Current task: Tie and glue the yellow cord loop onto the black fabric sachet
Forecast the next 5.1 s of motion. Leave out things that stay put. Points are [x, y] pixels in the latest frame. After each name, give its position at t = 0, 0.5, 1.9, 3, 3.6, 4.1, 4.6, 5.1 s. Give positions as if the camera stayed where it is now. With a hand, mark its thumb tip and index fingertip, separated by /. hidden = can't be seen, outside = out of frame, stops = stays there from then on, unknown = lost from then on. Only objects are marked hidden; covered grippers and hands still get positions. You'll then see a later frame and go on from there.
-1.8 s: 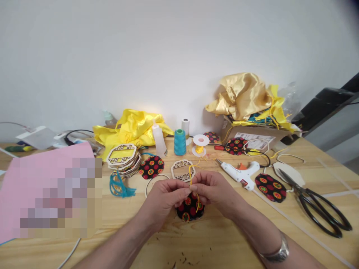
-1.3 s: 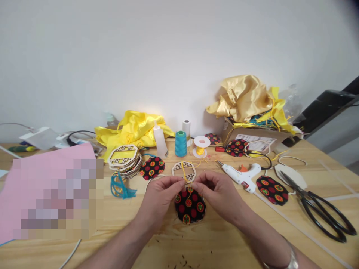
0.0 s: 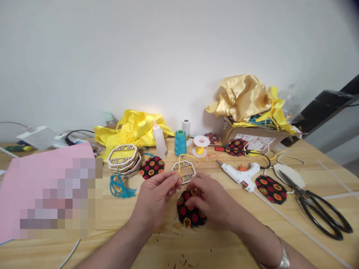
yellow cord loop: [179, 167] [181, 170] [196, 175] stops
black patterned fabric sachet: [191, 208] [189, 198] [193, 200] stops
left hand: [180, 175]/[182, 177] [182, 176]/[183, 179] [193, 189]/[194, 195] [195, 189]/[195, 199] [194, 187]/[193, 197] [191, 185]/[191, 190] [194, 194]/[196, 199] [191, 196]/[200, 199]
right hand: [190, 199]/[190, 195] [192, 195]/[188, 191] [210, 157]/[206, 174] [191, 184]/[196, 191] [194, 186]/[197, 192] [197, 181]/[200, 189] [196, 183]/[198, 190] [195, 184]/[197, 191]

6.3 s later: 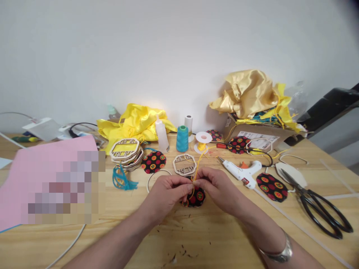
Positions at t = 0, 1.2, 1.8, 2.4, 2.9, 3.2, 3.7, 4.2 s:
yellow cord loop: [196, 173] [187, 172] [191, 173] [191, 172] [191, 174] [192, 173] stops
left hand: [195, 186]/[196, 192] [188, 175]/[188, 176] [192, 179]/[193, 184] [193, 179]/[194, 185] [193, 180]/[194, 188] [193, 182]/[195, 188] [194, 183]/[196, 186] [195, 185]/[194, 188]
right hand: [196, 181]/[198, 187] [190, 195]/[186, 196] [192, 173]/[190, 183] [188, 184]/[190, 180] [192, 176]/[189, 181] [190, 181]/[189, 183] [195, 178]/[193, 183] [195, 178]/[195, 183]

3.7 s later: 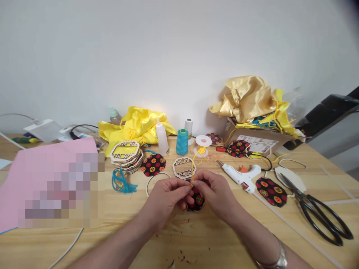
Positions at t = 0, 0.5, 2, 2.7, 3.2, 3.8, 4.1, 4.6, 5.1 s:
left hand: [193, 187]/[196, 190] [194, 189]/[194, 192] [192, 187]/[195, 189] [195, 191]/[195, 195] [195, 191]/[196, 197] [191, 185]/[191, 189] [189, 181]/[190, 183] [187, 185]/[194, 192] [189, 185]/[194, 187]
right hand: [195, 182]/[193, 187] [194, 181]/[195, 187] [194, 185]/[193, 188] [194, 189]/[197, 190] [194, 190]/[197, 190] [194, 187]/[192, 187] [193, 182]/[196, 188] [187, 182]/[193, 195] [192, 188]/[197, 200]

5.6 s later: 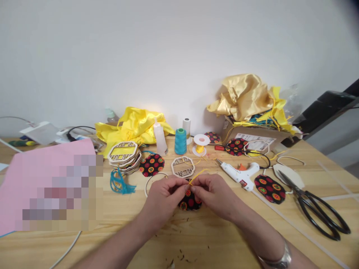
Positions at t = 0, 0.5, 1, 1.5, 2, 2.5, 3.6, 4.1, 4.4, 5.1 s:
yellow cord loop: [194, 179] [187, 175] [186, 174] [196, 179] [188, 173] [187, 173] [197, 176] [185, 173] [186, 168] [181, 162]
left hand: [188, 186]/[193, 187] [185, 178]/[186, 182] unknown
right hand: [194, 188]/[196, 198] [190, 188]/[187, 192] [188, 189]/[189, 195] [193, 174]/[196, 183] [184, 187]/[186, 180] [188, 177]/[186, 185] [206, 159]/[208, 172] [189, 170]/[184, 185] [182, 176]/[183, 182] [177, 170]/[179, 176]

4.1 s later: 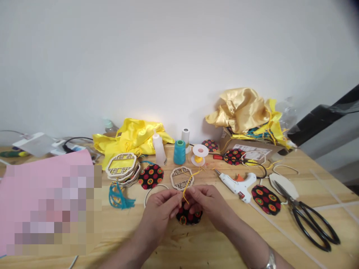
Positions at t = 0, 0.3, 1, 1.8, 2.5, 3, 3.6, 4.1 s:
yellow cord loop: [186, 189] [186, 184] [182, 177] [185, 185] [186, 186] [189, 186] [192, 187] [193, 186]
left hand: [184, 193]/[185, 202] [186, 194]/[188, 203] [180, 191]/[180, 201] [187, 195]/[187, 206] [191, 197]/[191, 205] [189, 196]/[188, 205] [190, 198]/[191, 202] [191, 203]/[190, 207]
right hand: [189, 187]/[184, 201] [182, 192]/[183, 198] [178, 185]/[180, 192] [186, 196]/[184, 196] [193, 195]/[190, 201] [190, 195]/[187, 200] [193, 193]/[193, 203] [193, 194]/[194, 202]

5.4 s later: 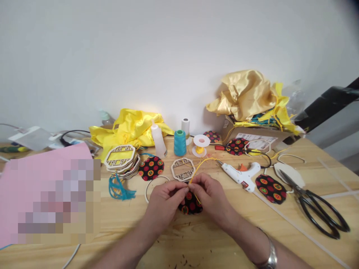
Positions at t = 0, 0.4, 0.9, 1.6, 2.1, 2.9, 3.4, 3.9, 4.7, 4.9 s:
yellow cord loop: [194, 173] [194, 176] [193, 177] [187, 179] [185, 175] [188, 181] [187, 180] [188, 179] [192, 179] [192, 180]
left hand: [190, 188]/[192, 193] [190, 189]/[191, 194] [189, 189]/[190, 197] [187, 185]/[188, 189] [185, 184]/[186, 186] [187, 186]/[188, 188] [187, 185]/[188, 187] [186, 184]/[187, 185] [191, 188]/[192, 196] [191, 190]/[192, 196]
right hand: [191, 184]/[190, 188] [189, 185]/[191, 187] [188, 185]/[192, 188] [194, 185]/[188, 187] [193, 186]/[191, 191] [189, 184]/[190, 189] [190, 193]/[188, 198] [190, 196]/[186, 199] [187, 185]/[189, 189] [186, 189]/[188, 190]

